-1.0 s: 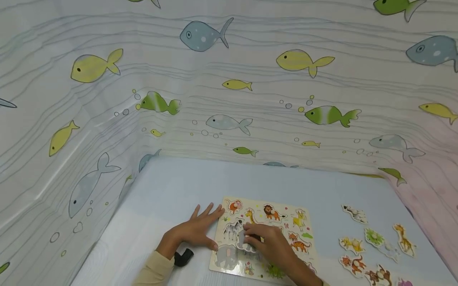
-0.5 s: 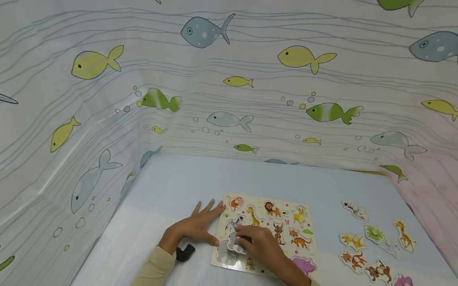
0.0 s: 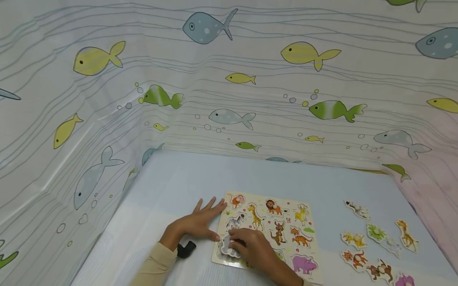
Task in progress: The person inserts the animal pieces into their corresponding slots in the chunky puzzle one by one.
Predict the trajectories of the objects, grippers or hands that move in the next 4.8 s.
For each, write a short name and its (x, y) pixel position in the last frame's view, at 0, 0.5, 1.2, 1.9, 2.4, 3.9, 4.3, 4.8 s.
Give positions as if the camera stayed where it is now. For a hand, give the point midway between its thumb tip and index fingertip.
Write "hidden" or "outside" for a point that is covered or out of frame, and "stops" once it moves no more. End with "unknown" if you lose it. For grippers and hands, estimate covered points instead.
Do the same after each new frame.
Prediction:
right hand: (224, 245) (222, 247) (219, 248) (218, 250) (220, 238) (357, 200) (352, 206) (350, 207)

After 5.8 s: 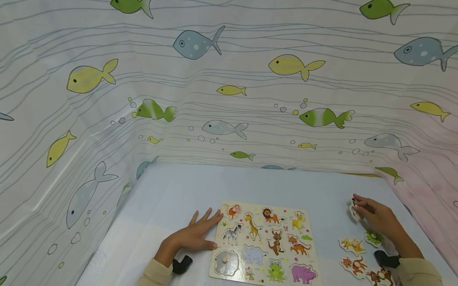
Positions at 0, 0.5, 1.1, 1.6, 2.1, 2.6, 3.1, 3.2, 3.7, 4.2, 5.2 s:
zebra puzzle piece: (354, 210) (351, 211) (336, 208) (311, 208) (287, 213) (269, 217) (253, 219) (250, 220) (239, 223) (235, 225) (231, 227)
right hand: (351, 206) (346, 205) (333, 203) (308, 204) (283, 211) (263, 212) (247, 216) (245, 217) (234, 219) (231, 221) (227, 223)

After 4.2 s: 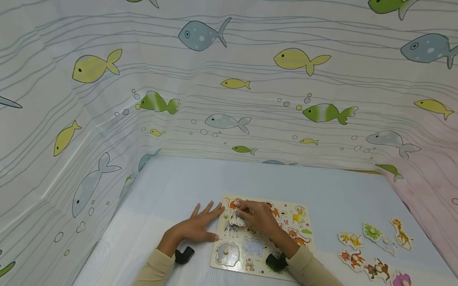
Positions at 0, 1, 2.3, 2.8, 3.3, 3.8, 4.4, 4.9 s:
zebra puzzle piece: (237, 218) (233, 220) (232, 226) stops
right hand: (232, 214) (229, 216) (227, 225) (227, 225) (226, 227) (227, 228) (226, 225) (234, 221)

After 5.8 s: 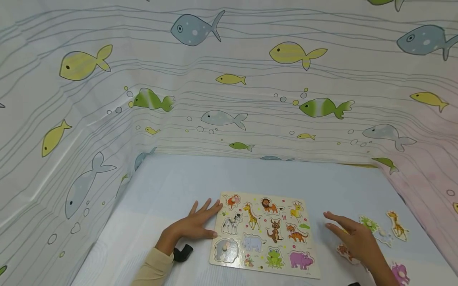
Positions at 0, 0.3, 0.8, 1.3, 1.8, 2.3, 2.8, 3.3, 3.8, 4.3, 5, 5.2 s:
yellow deer puzzle piece: (348, 233) (348, 233) (348, 233) (347, 233) (347, 233) (348, 230) (344, 227) (337, 223) (330, 219) (327, 218) (319, 214) (315, 213)
right hand: (322, 220) (342, 225) (347, 229) (346, 232) (344, 233) (346, 232) (341, 230) (332, 224) (327, 221) (323, 219) (315, 215) (311, 213)

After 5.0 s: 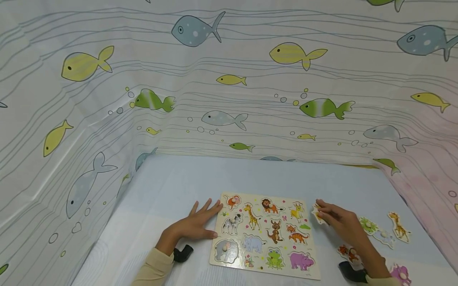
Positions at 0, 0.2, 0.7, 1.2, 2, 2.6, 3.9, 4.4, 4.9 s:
yellow deer puzzle piece: (319, 214) (315, 213) (307, 212) (301, 210) stops
right hand: (316, 216) (312, 214) (304, 211) (295, 208) (294, 204) (291, 208) (290, 211) (304, 200) (349, 209)

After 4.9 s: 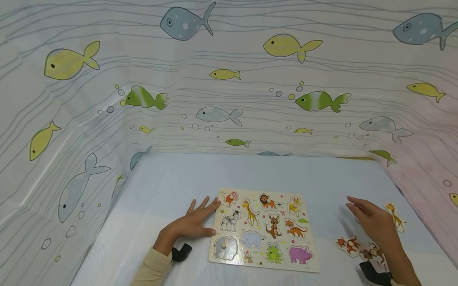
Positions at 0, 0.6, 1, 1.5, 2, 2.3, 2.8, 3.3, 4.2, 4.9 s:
giraffe puzzle piece: (395, 218) (395, 218) (395, 218) (395, 218) (394, 218) (394, 218) (394, 218) (395, 219) (401, 214) (364, 201)
right hand: (346, 203) (398, 218) (407, 218) (405, 210) (395, 211) (395, 211) (393, 212) (396, 212) (402, 208) (361, 196)

